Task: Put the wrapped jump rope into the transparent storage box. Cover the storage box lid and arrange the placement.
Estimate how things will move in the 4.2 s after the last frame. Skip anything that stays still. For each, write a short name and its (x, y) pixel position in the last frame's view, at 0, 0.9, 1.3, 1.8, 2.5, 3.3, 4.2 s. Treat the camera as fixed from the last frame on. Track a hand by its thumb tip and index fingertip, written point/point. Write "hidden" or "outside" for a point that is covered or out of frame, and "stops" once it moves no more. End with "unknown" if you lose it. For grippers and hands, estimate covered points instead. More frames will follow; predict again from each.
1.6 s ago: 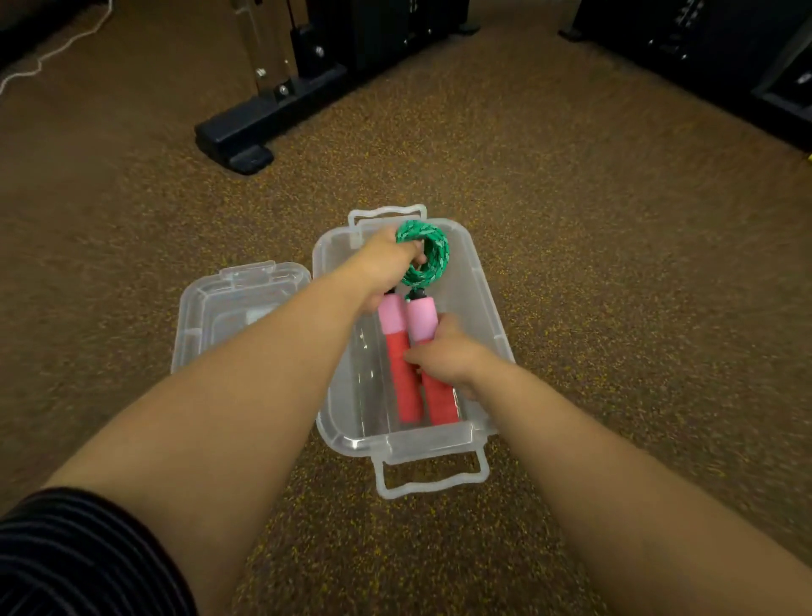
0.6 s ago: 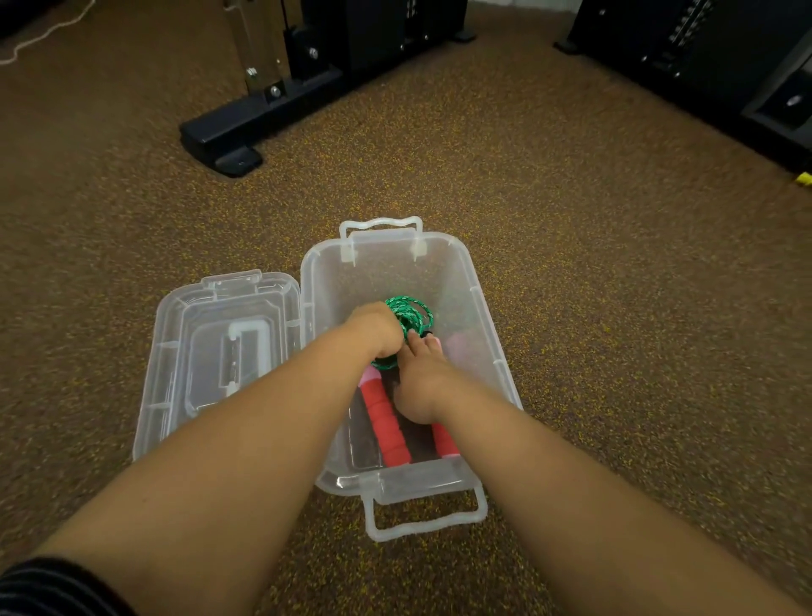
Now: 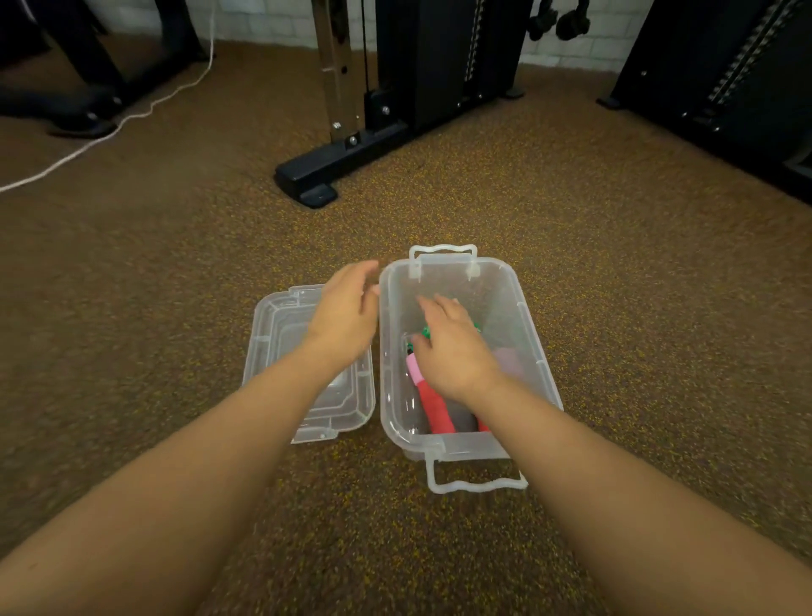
clear plastic lid with white handle: (302, 356) (302, 356) (288, 335) (281, 383) (286, 378) (249, 279) (472, 357)
left hand: (374, 285)/(375, 260) (299, 441)/(317, 406) (266, 372)/(283, 368) (302, 448)/(308, 403) (284, 464)/(299, 420) (218, 283)/(208, 253) (426, 338)/(414, 325)
right hand: (417, 334)/(421, 296) (334, 419)/(313, 372) (328, 397)/(301, 359) (343, 400)/(317, 387) (342, 441)/(327, 425) (323, 183)/(302, 161) (542, 351)/(519, 356)

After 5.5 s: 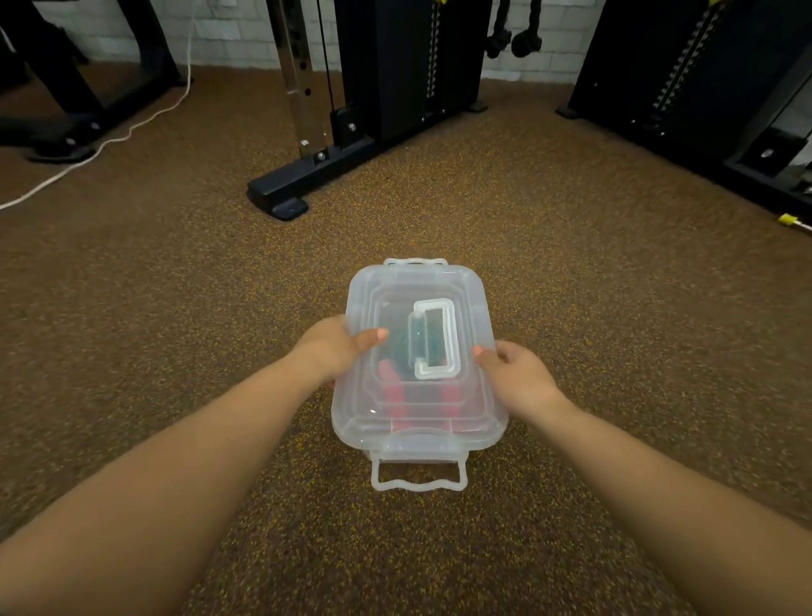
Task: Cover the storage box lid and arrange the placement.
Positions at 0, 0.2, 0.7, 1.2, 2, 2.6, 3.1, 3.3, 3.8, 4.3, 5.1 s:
left hand: (386, 328)/(367, 328) (386, 328)/(351, 315) (412, 471)/(422, 358) (395, 509)/(438, 384) (404, 438)/(429, 373) (396, 290)/(394, 260) (430, 273)/(419, 263) (428, 271)/(422, 261) (393, 303)/(381, 266) (365, 349)/(376, 339) (365, 342)/(371, 334)
right hand: (477, 344)/(469, 347) (478, 347)/(478, 347) (459, 436)/(449, 368) (465, 510)/(432, 401) (453, 458)/(437, 406) (397, 341)/(401, 302) (396, 340)/(395, 312) (394, 341)/(394, 312) (410, 336)/(416, 301) (479, 358)/(481, 319) (481, 353)/(486, 314)

